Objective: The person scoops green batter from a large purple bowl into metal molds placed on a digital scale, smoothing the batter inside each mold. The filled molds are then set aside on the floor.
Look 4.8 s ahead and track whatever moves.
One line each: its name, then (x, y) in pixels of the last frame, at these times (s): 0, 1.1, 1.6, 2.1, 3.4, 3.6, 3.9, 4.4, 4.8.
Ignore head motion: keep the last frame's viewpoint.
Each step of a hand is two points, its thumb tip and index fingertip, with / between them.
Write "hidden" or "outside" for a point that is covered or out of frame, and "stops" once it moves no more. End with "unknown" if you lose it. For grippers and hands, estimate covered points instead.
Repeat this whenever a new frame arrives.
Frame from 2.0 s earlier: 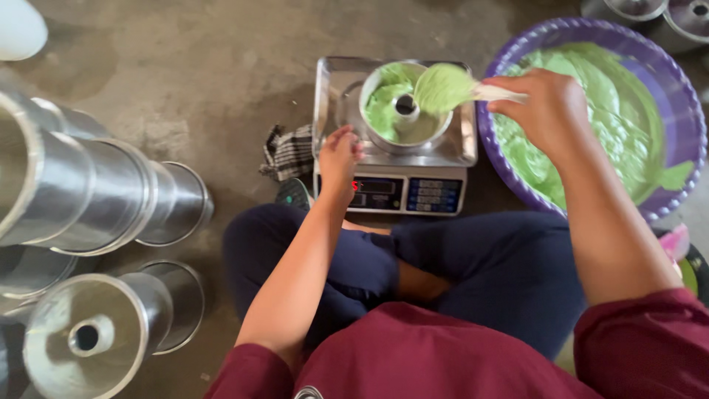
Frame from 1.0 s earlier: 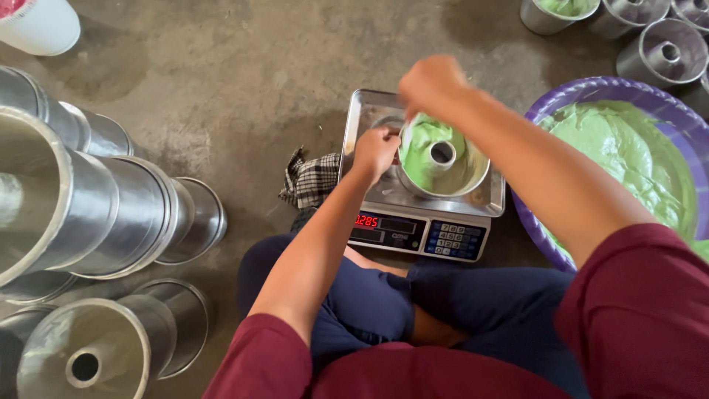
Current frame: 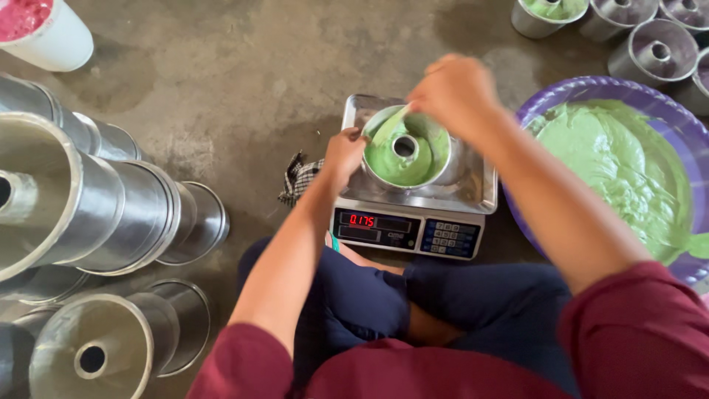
white plastic batter spatula: (395, 122) (443, 121) (469, 62) (508, 61) (55, 277) (66, 268) (277, 200) (583, 185) (571, 210)
metal tube cake mold: (405, 147) (402, 139) (265, 77) outside hidden hidden hidden hidden hidden
metal tube cake mold: (97, 352) (97, 352) hidden hidden (83, 325) (61, 353) (205, 309) (461, 214) (458, 194)
left hand: (367, 138)/(359, 131) (380, 161)/(363, 159) (251, 99)/(239, 100) (448, 78)/(451, 63) (59, 376)/(61, 370) (80, 380)/(50, 386) (125, 368)/(135, 339) (412, 227)/(418, 213) (411, 208)/(417, 203)
right hand: (416, 112)/(417, 105) (475, 151)/(471, 140) (485, 111)/(478, 101) (514, 115)/(504, 105) (118, 312)/(127, 291) (134, 320)/(130, 299) (297, 272)/(289, 249) (601, 232)/(595, 212) (600, 221)/(573, 212)

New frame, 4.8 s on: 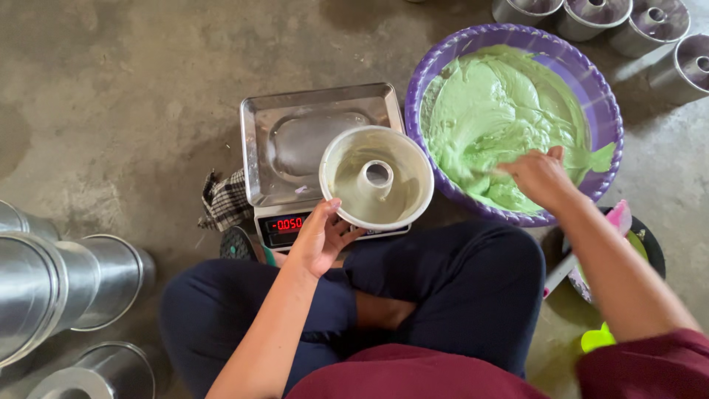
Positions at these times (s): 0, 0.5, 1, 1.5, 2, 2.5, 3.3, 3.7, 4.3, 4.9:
white plastic batter spatula: (495, 166) (491, 186) (497, 79) (487, 103) (527, 88) (510, 174) (471, 95) (446, 100) (368, 88) (388, 116)
metal tube cake mold: (377, 178) (373, 171) (410, 162) (456, 165) (437, 169) (403, 162) (426, 154) (420, 161) (330, 152) (327, 151)
left hand: (335, 202)/(344, 196) (335, 196)/(341, 184) (376, 178)/(370, 167) (411, 171)/(416, 168) (398, 179)/(400, 175) (356, 183)/(365, 180) (401, 178)/(393, 174) (394, 187)/(392, 179) (322, 170)/(322, 172) (277, 186)/(271, 177)
right hand: (521, 170)/(498, 168) (515, 191)/(518, 188) (502, 116)/(503, 102) (568, 104)/(561, 111) (570, 126)/(566, 127) (547, 179)/(532, 174) (516, 121)/(521, 117) (496, 110)/(495, 106) (383, 113)/(376, 112) (402, 153)/(398, 137)

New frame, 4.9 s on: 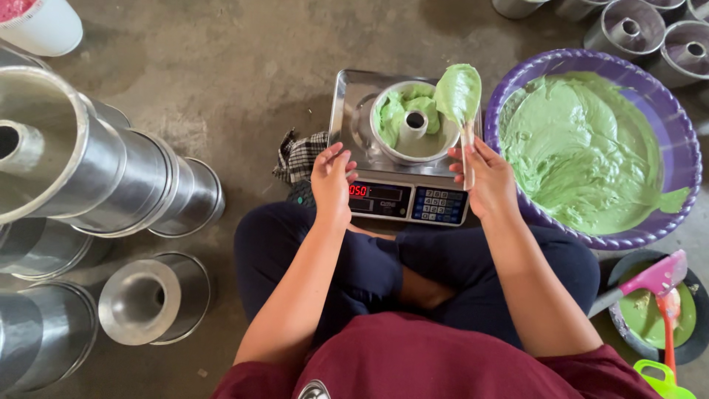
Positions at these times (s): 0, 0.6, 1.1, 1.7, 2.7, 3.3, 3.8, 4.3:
white plastic batter spatula: (461, 111) (591, 219) (569, 208) (491, 132) (393, 119) (400, 83) (392, 89) (391, 92)
metal tube cake mold: (414, 122) (414, 122) (414, 122) (414, 122) (401, 129) (388, 112) (379, 117) (377, 114)
left hand: (345, 157)/(340, 148) (516, 197)/(516, 191) (496, 197)/(496, 190) (404, 179)/(402, 171) (378, 153)/(372, 142) (376, 158)/(372, 155) (365, 156)/(361, 155) (362, 152)/(360, 149)
right hand: (468, 146)/(465, 132) (626, 252)/(619, 230) (609, 224)/(596, 215) (507, 169)/(501, 162) (399, 126)/(402, 118) (421, 61)/(433, 45) (407, 69)/(423, 62) (414, 76)/(418, 80)

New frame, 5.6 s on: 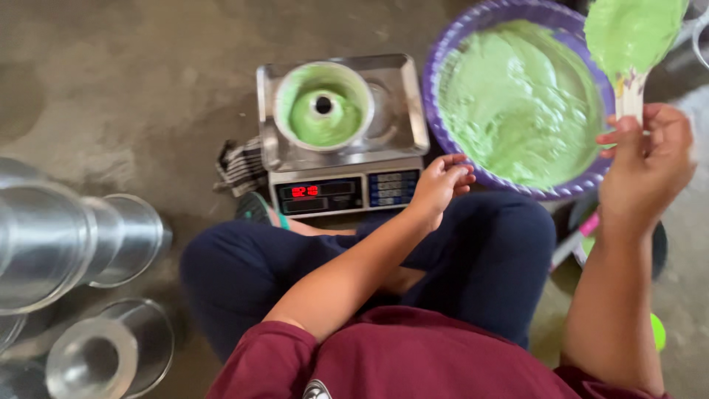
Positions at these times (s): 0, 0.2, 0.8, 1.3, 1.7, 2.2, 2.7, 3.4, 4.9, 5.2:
white plastic batter spatula: (631, 53) (588, 133) (533, 170) (497, 87) (363, 77) (355, 84) (367, 107) (504, 64) (405, 92) (351, 94)
left hand: (463, 168)/(465, 158) (479, 175)/(483, 165) (443, 179)/(446, 170) (362, 171)/(362, 164) (291, 147)/(287, 140) (305, 141)/(298, 135) (309, 142)/(301, 136) (394, 167)/(397, 165) (330, 150)/(320, 150) (314, 130)/(305, 127)
right hand: (628, 122)/(637, 117) (599, 191)/(595, 172) (575, 205)/(560, 188) (524, 127)/(521, 115) (404, 85)/(395, 80) (390, 79)/(380, 80) (390, 100)/(393, 107) (514, 117)/(509, 108) (431, 125)/(414, 119) (377, 127)/(362, 123)

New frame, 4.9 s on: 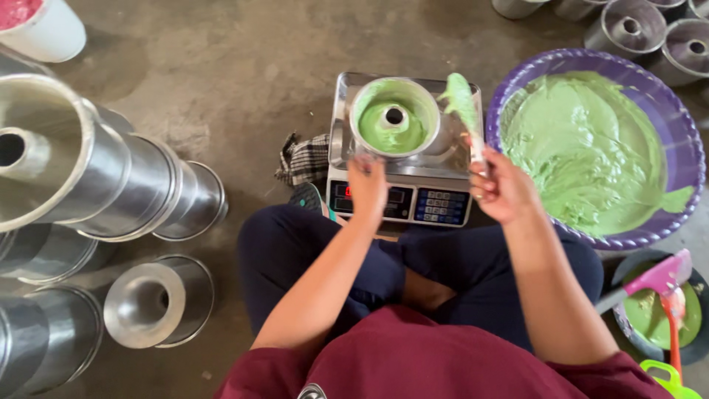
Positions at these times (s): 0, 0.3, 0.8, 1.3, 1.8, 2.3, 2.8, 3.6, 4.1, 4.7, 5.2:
white plastic batter spatula: (465, 116) (413, 111) (371, 60) (422, 44) (368, 94) (221, 200) (248, 186) (582, 146) (551, 182) (542, 202) (580, 100)
metal tube cake mold: (394, 117) (395, 116) (255, 83) outside outside outside outside hidden hidden hidden hidden
metal tube cake mold: (155, 303) (155, 303) (155, 303) (155, 303) (155, 303) (144, 302) (144, 276) (465, 174) (452, 171) (440, 166) (468, 164)
left hand: (381, 159)/(371, 158) (369, 138)/(360, 135) (246, 116)/(250, 114) (411, 44)/(403, 28) (340, 157)/(339, 143) (197, 279)/(159, 264) (174, 287)/(94, 273) (417, 191)/(412, 174) (418, 183)/(410, 176) (412, 183)/(393, 172) (436, 177)/(423, 170)
right hand: (486, 151)/(469, 143) (433, 145)/(418, 139) (391, 98)/(376, 95) (432, 84)/(417, 79) (386, 137)/(370, 131) (261, 230)/(244, 231) (288, 232)/(272, 230) (566, 197)/(551, 200) (592, 200)/(570, 189) (563, 215)/(570, 214) (585, 142)/(583, 134)

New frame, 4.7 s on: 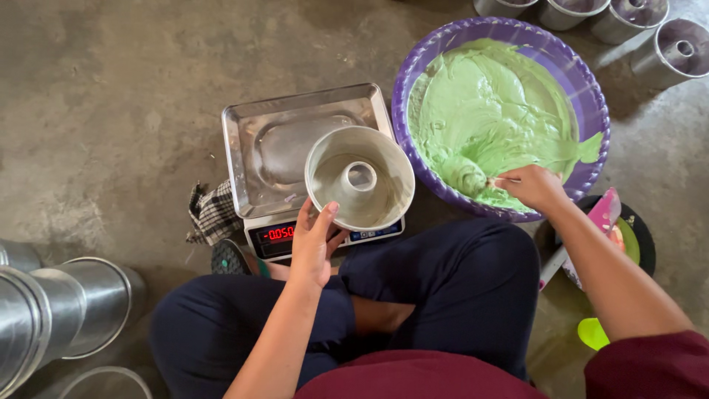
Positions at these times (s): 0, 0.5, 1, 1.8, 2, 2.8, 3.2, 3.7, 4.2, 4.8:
white plastic batter spatula: (474, 177) (476, 76) (417, 130) (493, 173) (504, 157) (468, 92) (447, 135) (358, 112) (371, 87) (363, 120)
metal tube cake mold: (359, 178) (383, 171) (401, 180) (395, 176) (393, 182) (399, 170) (411, 175) (335, 156) (316, 149) (316, 149)
left hand: (333, 206)/(316, 194) (355, 194)/(345, 184) (368, 196)/(359, 187) (358, 203)/(360, 192) (352, 203)/(358, 198) (365, 195)/(358, 188) (392, 200)/(370, 189) (317, 182)/(318, 184) (271, 217)/(267, 204) (260, 206)/(258, 193)
right hand: (495, 185)/(502, 182) (491, 116)/(489, 109) (505, 129)/(489, 128) (521, 175)/(523, 178) (542, 161)/(534, 165) (511, 130)/(508, 115) (506, 131)/(495, 128) (395, 125)/(397, 118) (387, 127)/(375, 115) (382, 158)/(376, 143)

